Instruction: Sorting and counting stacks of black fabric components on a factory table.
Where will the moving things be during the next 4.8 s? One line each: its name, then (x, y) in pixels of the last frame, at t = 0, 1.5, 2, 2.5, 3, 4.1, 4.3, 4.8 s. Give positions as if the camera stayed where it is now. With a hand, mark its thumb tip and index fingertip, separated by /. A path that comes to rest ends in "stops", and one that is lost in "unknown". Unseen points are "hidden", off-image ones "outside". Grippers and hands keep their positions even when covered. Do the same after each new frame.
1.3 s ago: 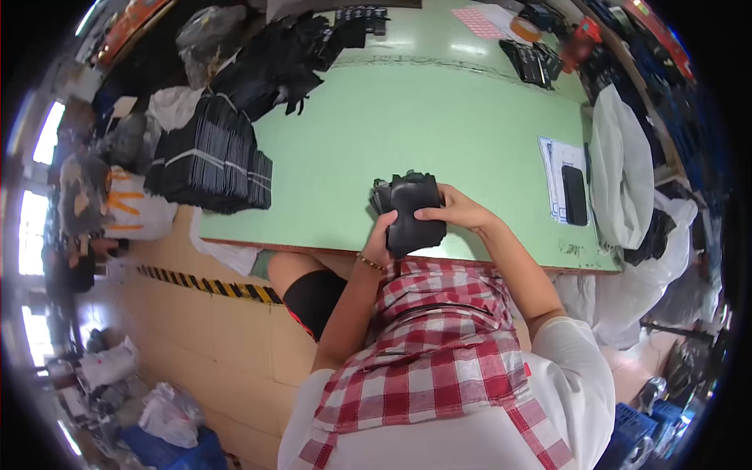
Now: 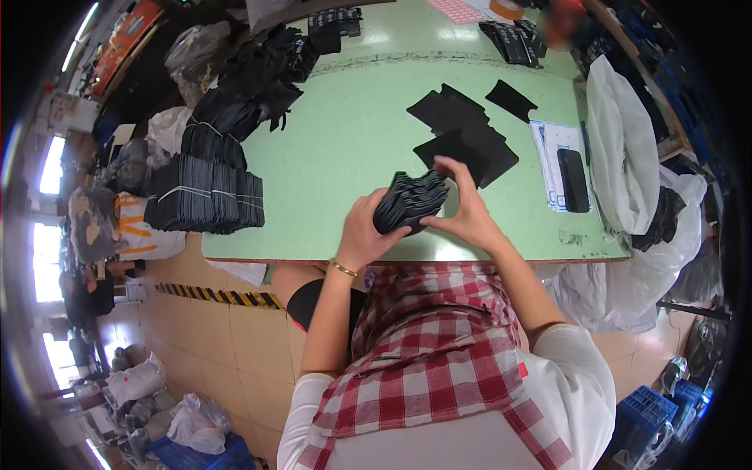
thick stack of black fabric pieces: (410, 202) (408, 213) (346, 216) (343, 201) (349, 196) stops
left hand: (406, 231)/(392, 193) (407, 224)/(385, 197) (342, 224)/(320, 213) (366, 229)/(325, 178) (362, 227)/(322, 177) (361, 227)/(321, 178) (359, 230)/(319, 180) (361, 223)/(312, 187)
right hand: (429, 214)/(438, 160) (422, 226)/(422, 174) (355, 200)/(353, 168) (353, 187)/(357, 155) (378, 208)/(351, 166) (360, 188)/(348, 167) (356, 194)/(345, 171) (364, 172)/(357, 162)

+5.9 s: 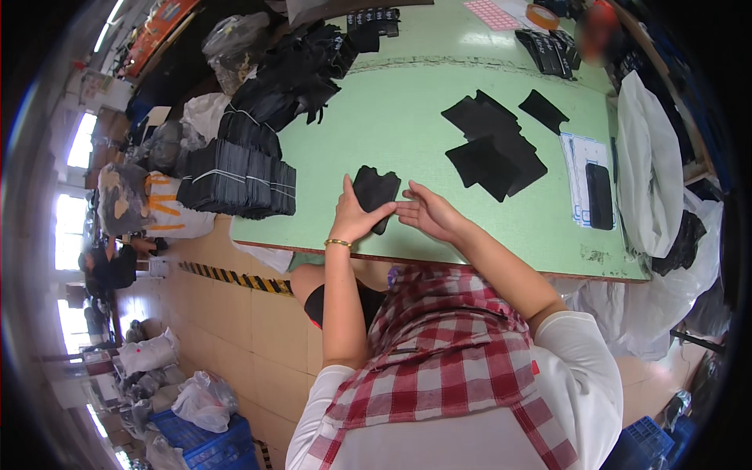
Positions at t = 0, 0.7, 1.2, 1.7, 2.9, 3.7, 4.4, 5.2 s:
thick stack of black fabric pieces: (376, 194) (358, 189) stops
small stack of black fabric pieces: (481, 166) (481, 166) (481, 171) (440, 214) (436, 227) stops
black fabric piece: hidden hidden hidden (490, 172) (518, 165) (514, 202) (505, 199) (513, 205)
left hand: (391, 210)/(342, 176) (333, 194)/(339, 195) (432, 226)/(441, 222) (411, 206)/(460, 200) (407, 206)/(456, 197) (405, 205)/(456, 195) (408, 205)/(456, 196) (426, 208)/(458, 199)
right hand: (409, 184)/(399, 197) (361, 199)/(380, 178) (481, 161)/(464, 146) (470, 239)/(464, 218) (517, 171)/(508, 147) (533, 183)/(538, 179) (522, 177)/(519, 170) (514, 214)/(534, 197)

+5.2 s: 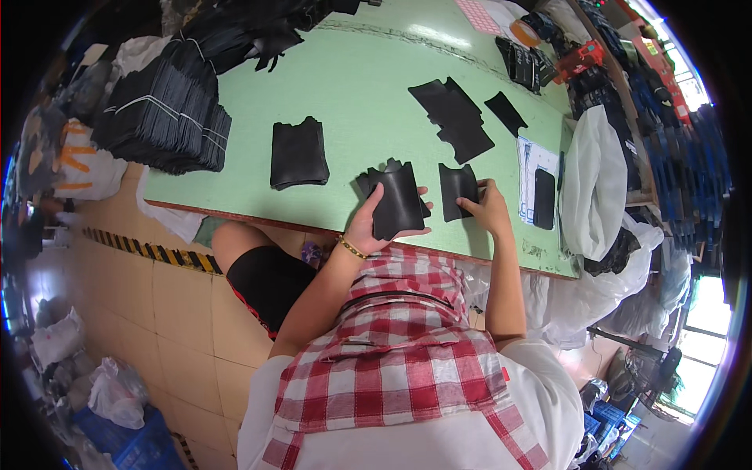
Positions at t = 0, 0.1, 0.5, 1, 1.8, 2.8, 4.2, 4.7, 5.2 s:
small stack of black fabric pieces: (395, 200) (394, 198) (382, 203) (391, 198) (389, 193) (391, 197) (393, 197) (379, 198) (389, 198)
black fabric piece: (458, 192) (458, 191) (419, 182) hidden hidden hidden hidden hidden hidden
black fabric piece: (455, 113) (455, 113) (455, 113) (458, 121) (415, 170) hidden hidden hidden hidden
black fabric piece: (469, 142) (469, 142) (469, 142) (469, 142) (469, 142) (469, 142) (464, 132) (392, 192) (428, 166)
left hand: (378, 181)/(410, 176) (376, 182)/(406, 175) (346, 177)/(402, 171) (344, 178)/(402, 170) (340, 174)/(396, 163) (351, 176)/(407, 174) (350, 173)/(410, 174) (340, 175)/(394, 163) (347, 176)/(403, 170)
right hand: (458, 200)/(478, 188) (459, 200)/(474, 190) (436, 183)/(434, 178) (463, 138)/(451, 119) (426, 160)/(431, 156) (514, 124)/(521, 122) (474, 129)/(469, 121) (415, 173)/(443, 175) (447, 143)/(459, 159)

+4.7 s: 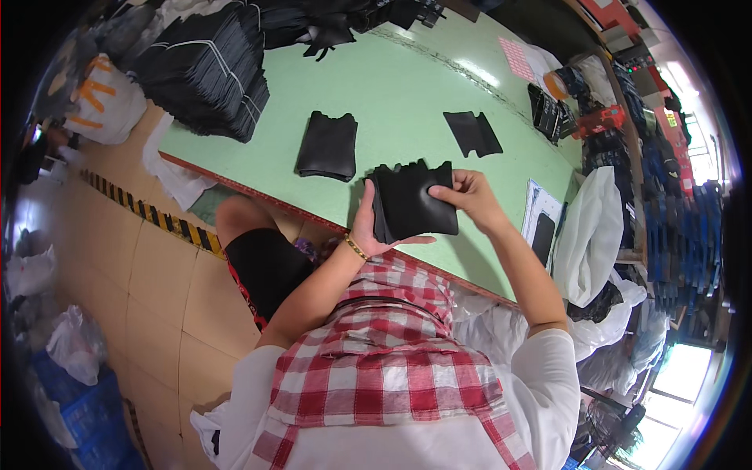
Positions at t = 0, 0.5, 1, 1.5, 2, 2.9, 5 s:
small stack of black fabric pieces: (394, 207) (402, 209) (404, 209) (401, 225) (404, 211) (411, 224) (380, 172)
black fabric piece: (425, 200) (462, 183) hidden hidden hidden hidden hidden
black fabric piece: (463, 132) (463, 132) (463, 133) (441, 202) hidden hidden hidden
left hand: (362, 177)/(414, 178) (368, 179)/(420, 186) (392, 215)/(426, 200) (378, 183)/(429, 199) (371, 182)/(426, 195) (401, 209)/(432, 225) (369, 198)/(352, 179)
right hand: (433, 191)/(458, 198) (469, 170)/(476, 187) (462, 143)/(478, 145) (456, 186)/(465, 182) (481, 152)/(491, 154) (438, 222)/(453, 183) (395, 158)/(393, 148)

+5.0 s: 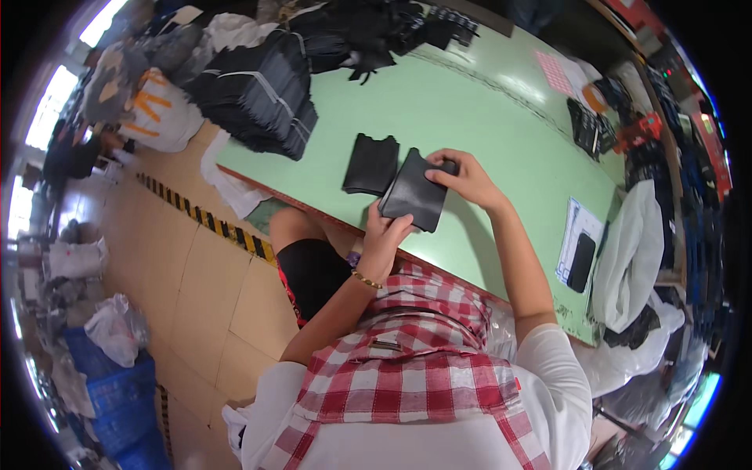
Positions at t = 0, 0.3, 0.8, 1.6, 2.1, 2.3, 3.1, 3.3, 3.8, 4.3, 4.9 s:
thick stack of black fabric pieces: (370, 164) (370, 164) (372, 169) (387, 168) (385, 170) (388, 163) (376, 178) stops
small stack of black fabric pieces: (417, 190) (370, 161) hidden hidden hidden hidden hidden hidden hidden hidden hidden
left hand: (407, 215)/(392, 197) (366, 199)/(363, 188) (375, 198)/(375, 195) (381, 199)/(372, 138) (384, 203)/(360, 147) (387, 194)/(364, 141) (407, 195)/(374, 142) (429, 158)/(412, 118) (415, 170)/(401, 159) (399, 168)/(387, 159) (380, 169)/(379, 163)
right hand: (430, 176)/(429, 168) (373, 142)/(369, 140) (375, 129)/(389, 148) (441, 193)/(438, 188) (413, 199)/(406, 183) (415, 213)/(416, 192) (396, 250)/(394, 242) (404, 243)/(403, 234) (401, 238)/(404, 228) (379, 239)/(379, 233) (366, 252)/(365, 243)

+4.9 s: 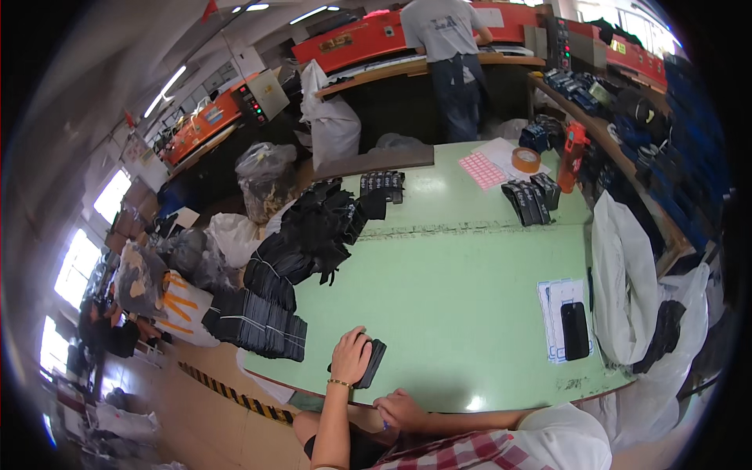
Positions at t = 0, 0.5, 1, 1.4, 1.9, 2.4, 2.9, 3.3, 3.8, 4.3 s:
left hand: (369, 346)/(368, 341) (372, 327)/(361, 328) (376, 328)/(365, 330) (354, 312)/(341, 309) (350, 321)/(353, 336) (354, 324)/(357, 335) (351, 324)/(364, 340) (310, 351)/(316, 352) (336, 364)/(358, 362) (330, 361)/(355, 356)
right hand: (379, 412)/(375, 406) (382, 406)/(380, 403) (388, 408)/(384, 403) (388, 398)/(386, 392) (376, 340)/(377, 337) (371, 335)/(381, 335) (383, 353)/(375, 350) (399, 339)/(394, 339) (355, 329)/(384, 337) (356, 327)/(374, 345)

